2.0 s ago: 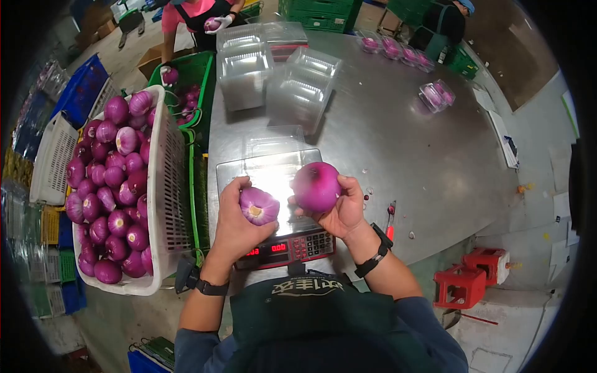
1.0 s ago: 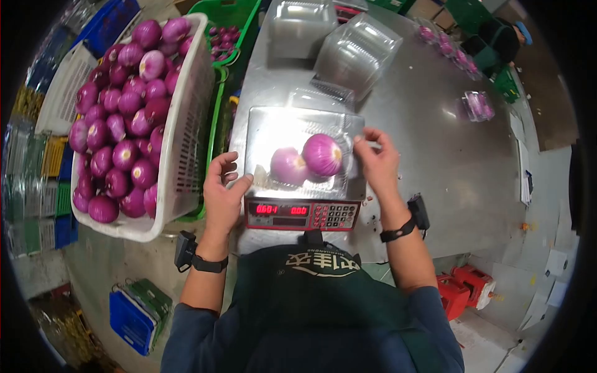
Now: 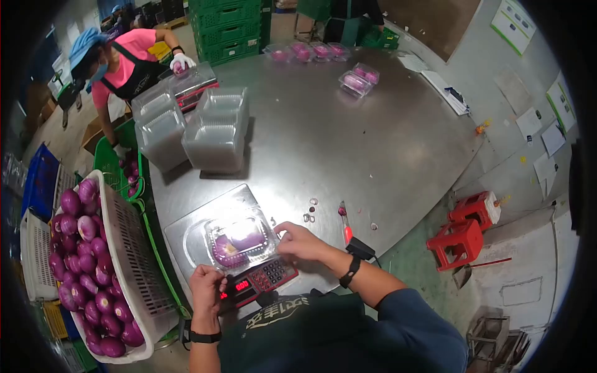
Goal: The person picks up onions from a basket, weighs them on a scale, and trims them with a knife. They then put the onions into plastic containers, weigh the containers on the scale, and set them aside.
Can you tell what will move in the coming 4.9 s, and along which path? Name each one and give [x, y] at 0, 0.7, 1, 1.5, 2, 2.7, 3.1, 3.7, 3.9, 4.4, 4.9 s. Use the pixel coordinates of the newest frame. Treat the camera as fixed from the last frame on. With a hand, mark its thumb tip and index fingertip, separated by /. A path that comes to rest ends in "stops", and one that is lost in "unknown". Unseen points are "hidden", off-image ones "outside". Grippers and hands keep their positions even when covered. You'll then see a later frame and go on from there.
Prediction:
pale purple onion: [227, 249] [325, 120] [341, 94] [341, 94] [341, 94] hidden hidden hidden hidden hidden hidden
large red onion: [250, 240] [342, 123] [354, 97] [354, 97] [354, 97] hidden hidden hidden hidden hidden hidden
clear plastic clamshell container: [241, 241] [333, 129] [349, 98] stops
red-handled knife: [346, 227] [346, 227] [346, 227] [300, 232] [275, 258] [256, 255] stops
clear plastic clamshell container: hidden hidden hidden hidden hidden hidden hidden [215, 111] [202, 135] [224, 229] [224, 229]
dark red onion: hidden hidden hidden hidden hidden hidden hidden hidden hidden [151, 297] [204, 250]
left hand: [219, 272]/[212, 271] [243, 241]/[239, 238] [224, 247]/[221, 246] [229, 272]/[224, 268] [242, 257]/[239, 257] outside [110, 356]/[97, 355] [102, 309]/[98, 294] [104, 310]/[95, 292] [144, 315]/[135, 288] [96, 305]/[82, 308]
right hand: [278, 250]/[274, 233] [349, 130]/[353, 135] [351, 213]/[356, 210] [304, 245]/[305, 232] [282, 271]/[278, 255] [226, 157]/[224, 147] [196, 139]/[204, 137] [207, 121]/[216, 127] [200, 176]/[204, 180] [157, 330]/[128, 298] [188, 279]/[184, 246]

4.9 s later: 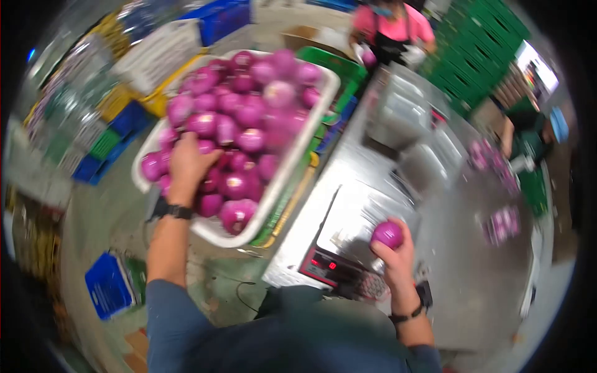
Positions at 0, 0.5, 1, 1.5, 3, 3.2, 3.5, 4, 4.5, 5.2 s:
clear plastic clamshell container: [373, 224] [373, 224] [373, 224] [373, 224] [369, 234] [368, 231] [367, 241] [371, 246] [421, 264] hidden
dark red onion: [388, 235] [385, 236] [393, 245] [402, 251] [379, 256] [379, 256] [379, 256] [393, 268] [435, 280] hidden
small purple onion: hidden [207, 185] [219, 201] [234, 221] [350, 243] [350, 243] [350, 243] [369, 251] [426, 260] hidden
red onion: hidden hidden hidden [250, 180] [375, 231] [375, 231] [375, 231] [393, 241] [440, 259] hidden
left hand: [219, 152]/[197, 136] [222, 168]/[224, 168] [247, 198]/[233, 169] [224, 177]/[270, 168] [326, 228]/[321, 215] [326, 235]/[323, 225] [339, 249]/[339, 242] [360, 254]/[358, 248] [403, 269]/[400, 263] [224, 223]/[216, 219]
right hand: [371, 245]/[388, 220] [375, 248]/[398, 221] [381, 255]/[402, 231] [399, 259]/[407, 238] [419, 227]/[417, 226] [413, 217]/[417, 215] [400, 272]/[413, 239] [400, 286]/[407, 271] [448, 277]/[437, 275] [450, 172]/[450, 166]

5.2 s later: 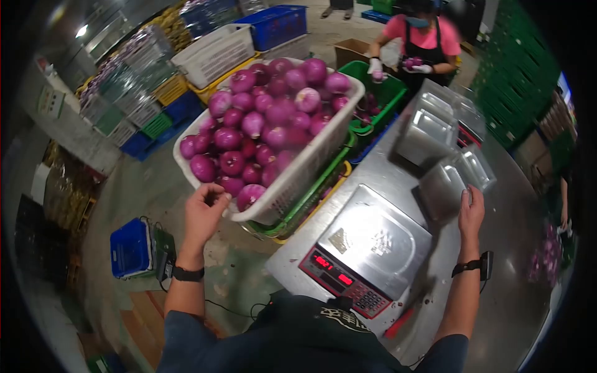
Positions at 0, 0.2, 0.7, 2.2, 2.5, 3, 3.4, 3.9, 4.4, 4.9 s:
clear plastic clamshell container: hidden hidden [472, 166] [383, 236] [383, 236] [383, 236] [383, 236] [383, 236] [383, 236] [378, 240]
large red onion: [203, 168] [203, 168] [204, 164] [315, 223] [356, 234] [362, 233] [362, 233] [372, 242] [366, 238] [363, 236]
striped red onion: hidden hidden hidden hidden hidden [241, 165] [367, 258] [394, 254] [389, 251] [388, 251]
left hand: [228, 196]/[224, 191] [198, 179]/[189, 171] [211, 175]/[198, 151] [273, 217]/[280, 192] [239, 168]/[224, 153] [233, 164]/[248, 148] [363, 269]/[373, 245] [367, 259]/[378, 230] [362, 254]/[374, 224] [335, 247]/[337, 240]
right hand: [467, 193]/[469, 188] [448, 178]/[449, 178] [473, 173]/[468, 177] [318, 243]/[357, 207] [350, 247]/[382, 226] [393, 260]/[406, 252] [345, 270]/[378, 239] [383, 262]/[410, 241] [382, 260]/[405, 244] [414, 252]/[428, 231]

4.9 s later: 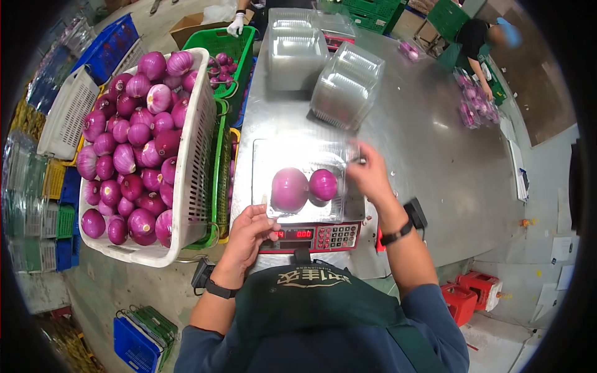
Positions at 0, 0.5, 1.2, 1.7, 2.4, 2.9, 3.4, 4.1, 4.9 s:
clear plastic clamshell container: [306, 182] [323, 200] [418, 180] [467, 113] hidden hidden hidden hidden hidden
large red onion: [289, 189] [300, 193] [399, 169] hidden hidden hidden hidden hidden hidden
striped red onion: [323, 185] [327, 201] [410, 186] hidden hidden hidden hidden hidden hidden
clear plastic clamshell container: hidden hidden hidden hidden [354, 64] [308, 174] stops
dark red onion: hidden hidden hidden hidden [170, 139] [164, 149] [304, 174] [326, 178] [338, 181]
pale purple onion: hidden hidden hidden hidden hidden hidden hidden [111, 133] [99, 118]
left hand: [270, 218]/[268, 210] [279, 217]/[274, 212] [348, 205]/[342, 197] [227, 217]/[218, 204] [169, 155]/[157, 130] [151, 147]/[157, 142] [168, 179]/[169, 157] [108, 134]/[108, 131] [94, 129]/[101, 107]
right hand: [348, 170]/[349, 143] [345, 226]/[346, 209] [420, 186]/[409, 187] [399, 100]/[401, 95] [354, 77]/[353, 84] [280, 215]/[278, 181] [291, 180]/[296, 156] [322, 175]/[324, 160] [320, 190]/[338, 163]

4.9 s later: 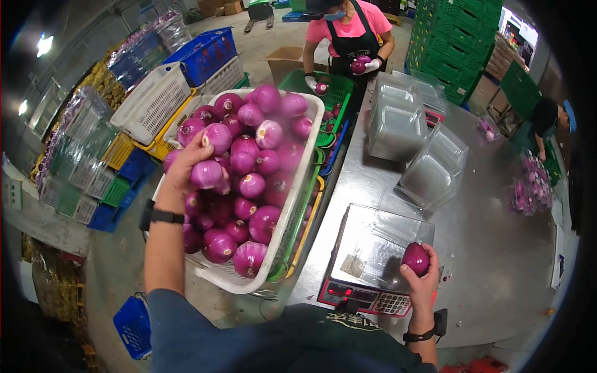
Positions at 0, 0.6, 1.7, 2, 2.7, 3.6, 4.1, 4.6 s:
red-handled knife: [431, 302] [431, 302] [431, 302] [431, 302] [430, 328] [443, 317] [440, 323] [440, 323]
dark red onion: [416, 259] [412, 270] [401, 273] [402, 267] [402, 267] [402, 267] [403, 273] [400, 273]
pale purple onion: [216, 138] [343, 238] [397, 252] [391, 249] [417, 308] [421, 313] [391, 242] [398, 254]
small purple onion: [206, 174] [319, 274] [365, 263] [373, 261] [373, 261] [373, 261] [373, 261] [377, 267]
left hand: [211, 149]/[218, 126] [339, 270]/[351, 215] [395, 268]/[409, 244] [390, 263]/[405, 239] [422, 330]/[438, 299] [422, 336]/[441, 307] [403, 255]/[395, 236] [389, 256]/[391, 241]
right hand: [403, 266]/[422, 245] [412, 288]/[428, 263] [404, 286]/[414, 262] [432, 284]/[440, 276] [424, 332]/[435, 324] [434, 326]/[439, 324] [415, 287]/[430, 271] [417, 267]/[426, 258]

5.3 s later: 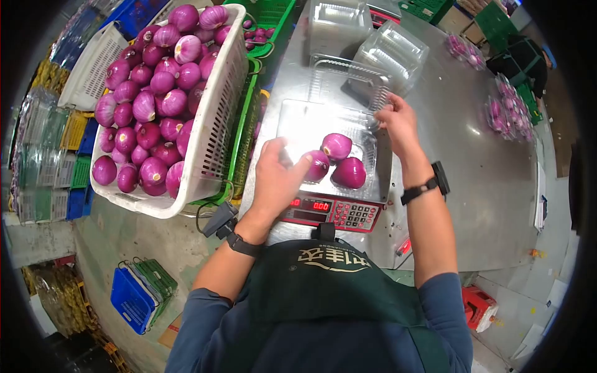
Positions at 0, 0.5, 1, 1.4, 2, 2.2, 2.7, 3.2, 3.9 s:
clear plastic clamshell container: [338, 149] [330, 167] [348, 163] [393, 173] [471, 130] [479, 126] hidden hidden hidden
dark red onion: [349, 173] [349, 173] [376, 177] [395, 181] hidden hidden hidden hidden hidden
pale purple onion: [336, 146] [336, 146] [338, 146] [383, 157] hidden hidden hidden hidden hidden
small purple onion: [314, 166] [314, 166] [316, 166] [364, 173] hidden hidden hidden hidden hidden
left hand: [310, 159]/[299, 145] [308, 183]/[288, 160] [298, 179]/[295, 181] [350, 182]/[344, 181] [184, 218]/[197, 214] [174, 204]/[185, 198] [153, 218]/[160, 217] [98, 175]/[84, 168] [108, 172]/[90, 162]
right hand: [377, 114]/[384, 98] [371, 202]/[380, 148] [369, 195]/[372, 181] [408, 185]/[403, 178] [461, 125]/[458, 126] [432, 98]/[434, 93] [381, 63]/[383, 60] [381, 65]/[389, 70] [378, 73]/[387, 76]

